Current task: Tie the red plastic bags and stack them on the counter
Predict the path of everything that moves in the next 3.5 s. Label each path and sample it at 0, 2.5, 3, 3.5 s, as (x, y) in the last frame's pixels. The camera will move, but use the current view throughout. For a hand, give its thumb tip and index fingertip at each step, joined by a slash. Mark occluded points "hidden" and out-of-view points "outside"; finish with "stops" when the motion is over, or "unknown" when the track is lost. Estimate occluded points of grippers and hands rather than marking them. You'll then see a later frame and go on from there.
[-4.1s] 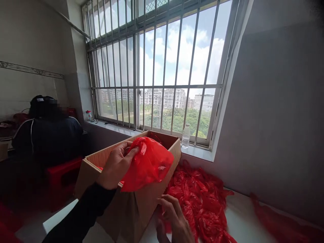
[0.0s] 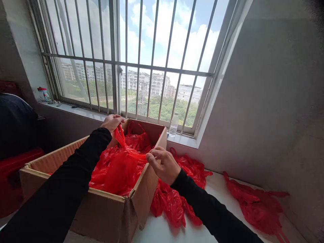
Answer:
red plastic bag: (123, 170) (135, 142) stops
red plastic bag: hidden (198, 197) (198, 197) (212, 224)
right hand: (148, 154)/(151, 166) (223, 170)/(224, 169) (205, 159)/(206, 159) (222, 210)/(218, 208)

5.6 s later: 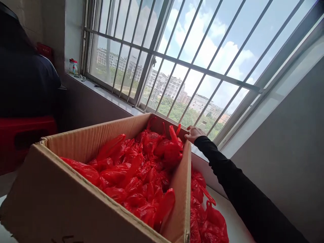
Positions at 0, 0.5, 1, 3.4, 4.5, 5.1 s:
red plastic bag: hidden hidden hidden (272, 218) outside outside
right hand: (184, 136)/(185, 133) (172, 139)/(172, 136) (213, 176)/(208, 172) (278, 231)/(271, 224) outside outside

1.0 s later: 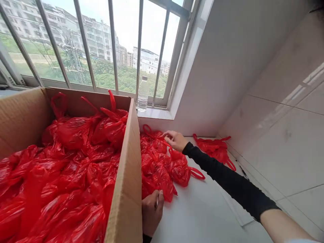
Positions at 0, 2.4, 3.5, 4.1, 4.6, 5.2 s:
red plastic bag: hidden (206, 139) (201, 183) (207, 178) (217, 194) (221, 201)
right hand: (165, 139)/(160, 136) (209, 145)/(206, 143) (212, 179)/(209, 164) (222, 172)/(214, 173) (221, 172)/(217, 175) (221, 185)/(213, 175)

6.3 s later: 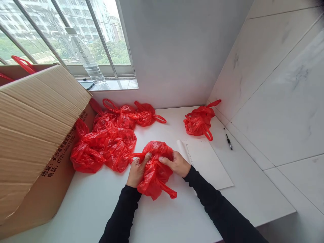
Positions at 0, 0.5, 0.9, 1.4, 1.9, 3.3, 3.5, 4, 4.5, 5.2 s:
red plastic bag: (154, 169) (154, 160) (156, 157) (157, 158) (155, 156) (159, 150) (155, 149) (155, 149) (153, 147) (155, 160)
right hand: (160, 158)/(155, 155) (163, 162)/(160, 150) (164, 157)/(163, 146) (167, 149)/(164, 151) (163, 154)/(160, 151) (168, 146)/(166, 147) (163, 153)/(162, 144) (164, 153)/(164, 149) (161, 154)/(165, 140) (168, 169)/(165, 167)

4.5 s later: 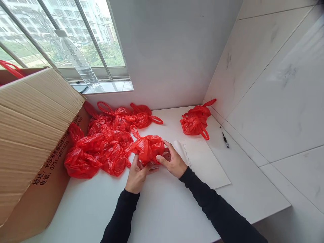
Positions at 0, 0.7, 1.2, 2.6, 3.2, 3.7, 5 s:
red plastic bag: (150, 149) (154, 168) (148, 165) (128, 146) (138, 148) (133, 139) (133, 139)
red plastic bag: (193, 124) (193, 124) (193, 124) (193, 124) (193, 124) (189, 121) (156, 162)
left hand: (155, 162)/(148, 150) (137, 146)/(136, 155) (131, 121)/(136, 123) (116, 108)/(118, 107) (150, 154)/(152, 141) (149, 144)/(149, 134) (136, 148)/(138, 160)
right hand: (158, 156)/(161, 142) (166, 171)/(162, 169) (157, 167)/(163, 176) (150, 156)/(150, 160) (161, 173)/(160, 170) (193, 123)/(193, 120) (171, 152)/(167, 153)

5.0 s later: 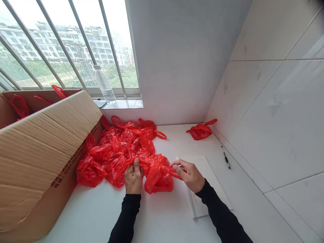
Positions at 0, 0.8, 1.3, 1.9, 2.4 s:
red plastic bag: (159, 175) (165, 184) (167, 186) (168, 178) (165, 170)
left hand: (142, 160)/(143, 172) (158, 169)/(161, 161) (166, 178)/(165, 165) (163, 169)/(163, 161) (163, 173)/(160, 158)

